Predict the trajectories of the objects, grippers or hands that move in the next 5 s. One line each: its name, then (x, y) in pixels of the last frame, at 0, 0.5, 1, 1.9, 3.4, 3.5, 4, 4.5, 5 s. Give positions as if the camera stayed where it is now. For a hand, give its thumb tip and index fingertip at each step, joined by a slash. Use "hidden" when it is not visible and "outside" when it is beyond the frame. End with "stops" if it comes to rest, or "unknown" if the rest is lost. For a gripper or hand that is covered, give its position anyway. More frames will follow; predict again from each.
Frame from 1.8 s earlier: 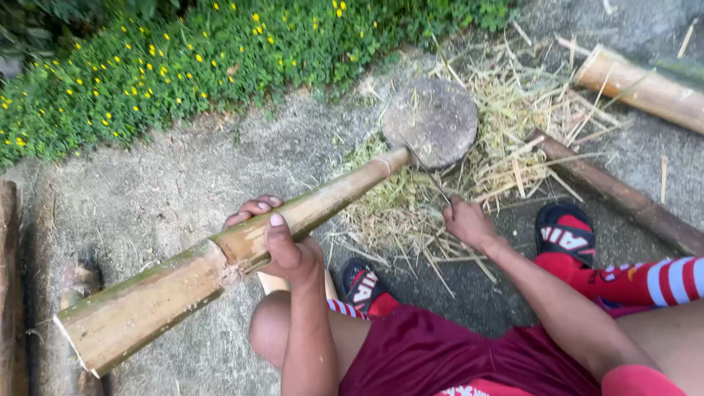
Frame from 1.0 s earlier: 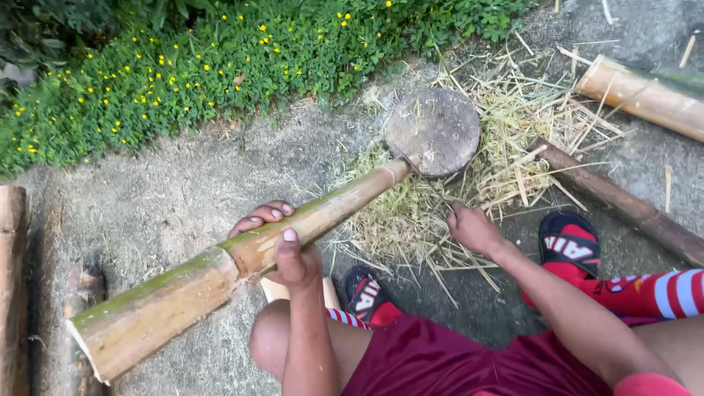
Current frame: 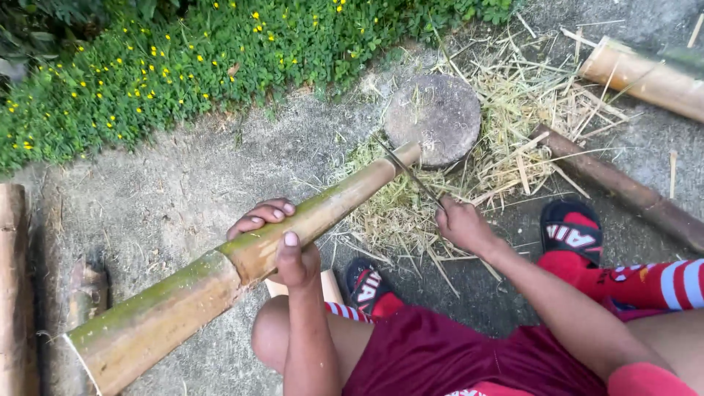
large knife with wooden handle: (418, 181) (437, 188) (442, 186) (426, 184) (433, 188) (421, 183) (425, 184) (440, 184) (440, 184)
left hand: (289, 235)/(252, 224) (289, 234)/(252, 225) (290, 235)/(253, 224) (294, 237)/(255, 225) (291, 235)/(253, 223) (289, 234)/(251, 222) (298, 235)/(261, 223) (308, 241)/(272, 224) (311, 246)/(275, 226)
right hand: (444, 209)/(442, 212) (454, 209)/(455, 209) (452, 207)/(449, 212) (448, 214)/(448, 215) (449, 206)/(451, 208) (445, 211)/(445, 217) (450, 210)/(447, 210) (457, 209)/(455, 211) (458, 207)/(457, 205)

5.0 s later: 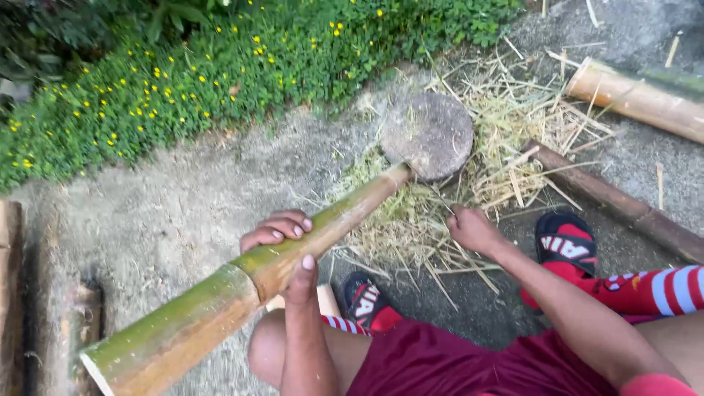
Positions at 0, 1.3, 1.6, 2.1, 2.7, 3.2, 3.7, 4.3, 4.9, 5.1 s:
left hand: (311, 256)/(275, 237) (309, 259)/(274, 239) (309, 255)/(273, 236) (313, 257)/(281, 236) (315, 260)/(280, 237) (314, 264)/(281, 242) (320, 262)/(288, 237) (318, 265)/(287, 240) (321, 270)/(291, 244) (319, 272)/(291, 246)

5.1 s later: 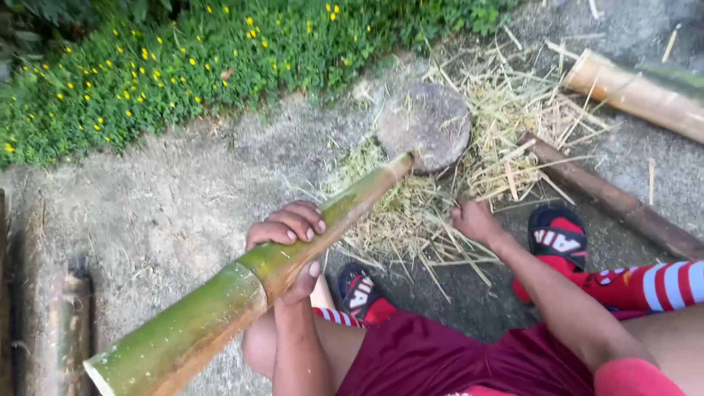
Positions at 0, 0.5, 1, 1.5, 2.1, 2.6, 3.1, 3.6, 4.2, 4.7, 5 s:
partly shaved green bamboo pole: (277, 263) (282, 269) (273, 263) (278, 267) (274, 266) (282, 263) (287, 265) (290, 270) (289, 276) (291, 275) (277, 266)
large knife with wooden handle: (442, 188) (442, 189) (424, 189) (420, 182) (430, 187) (422, 190) (440, 189) (442, 193) (431, 191) stops
left hand: (317, 265)/(289, 238) (325, 268)/(297, 245) (315, 265)/(287, 240) (324, 267)/(297, 242) (316, 268)/(291, 244) (327, 267)/(302, 241) (330, 267)/(306, 244) (331, 275)/(309, 250) (333, 284)/(311, 258) (336, 283)/(311, 258) (319, 270)/(293, 245)

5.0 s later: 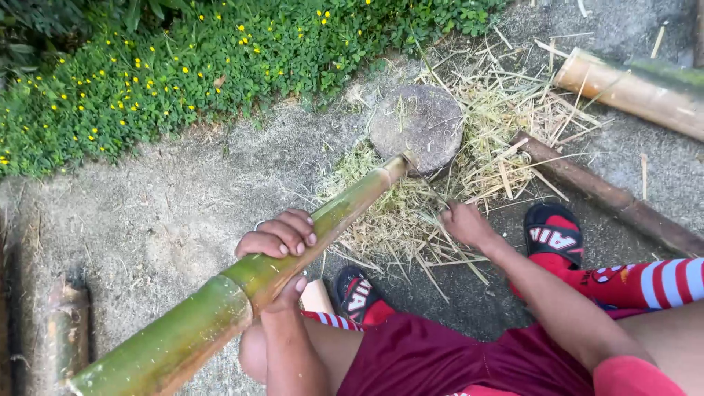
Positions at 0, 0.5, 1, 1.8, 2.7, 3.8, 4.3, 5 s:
partly shaved green bamboo pole: (266, 275) (270, 276) (269, 274) (265, 270) (263, 266) (256, 261) (259, 261) (264, 259)
large knife with wooden handle: (431, 188) (433, 184) (415, 193) (415, 191) (434, 191) (390, 189) stops
left hand: (308, 278)/(281, 254) (312, 279)/(287, 254) (314, 274)/(285, 248) (309, 269)/(279, 241) (306, 268)/(278, 241) (281, 258)/(254, 234) (286, 258)/(259, 233) (289, 252)/(258, 232)
right hand: (449, 214)/(446, 216) (449, 210)/(455, 213) (440, 221)/(442, 224) (444, 220)/(441, 215) (448, 218)/(450, 215) (418, 223)/(409, 194) (423, 215)/(414, 187) (420, 217)/(410, 191)

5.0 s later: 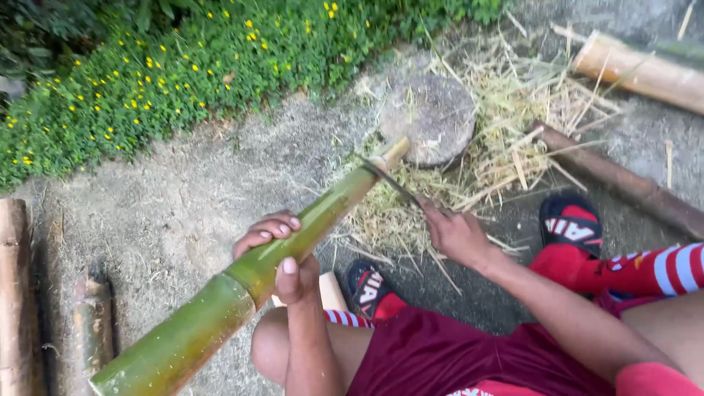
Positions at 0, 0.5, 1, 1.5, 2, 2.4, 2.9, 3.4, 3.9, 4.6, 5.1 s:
large knife with wooden handle: (400, 189) (411, 174) (426, 179) (423, 183) (435, 180) (414, 188) (423, 179) (416, 180) (437, 179) (419, 176) (434, 183)
left hand: (292, 258)/(262, 238) (290, 260)/(266, 236) (294, 258)/(268, 235) (282, 256)/(255, 233) (284, 255)/(256, 234) (275, 252)/(248, 232) (281, 252)/(253, 234) (279, 255)/(251, 235) (280, 247)/(255, 229) (286, 255)/(264, 231) (288, 258)/(263, 233)
right hand: (429, 221)/(419, 194) (441, 209)/(432, 185) (449, 214)/(444, 191) (446, 210)/(437, 185) (454, 212)/(448, 191) (442, 221)/(429, 193) (451, 209)/(441, 189) (443, 211)/(432, 187) (461, 213)/(455, 190) (452, 205)/(439, 185) (456, 208)/(451, 189)

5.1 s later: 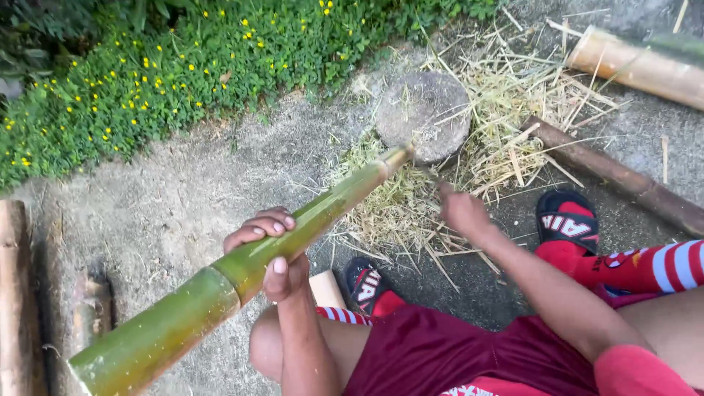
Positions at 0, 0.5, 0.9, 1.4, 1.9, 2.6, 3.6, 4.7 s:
partly shaved green bamboo pole: (255, 262) (257, 259) (260, 262) (266, 266) (265, 267) (236, 223) (153, 275) (245, 190)
large knife with wooden handle: (429, 175) (416, 168) (414, 172) (426, 177) (438, 166) (437, 184) (436, 152) (392, 167)
left hand: (281, 257)/(255, 233) (285, 257)/(261, 231) (289, 262)/(263, 236) (299, 273)/(275, 240) (300, 273)/(275, 241) (291, 188)/(263, 184) (157, 251)/(124, 250) (247, 172)/(215, 181)
right hand: (452, 200)/(446, 181) (444, 198)/(440, 185) (444, 199)/(430, 180) (453, 203)/(438, 179) (464, 193)/(458, 181) (443, 208)/(437, 204) (428, 201)/(429, 163) (403, 210)/(404, 184)

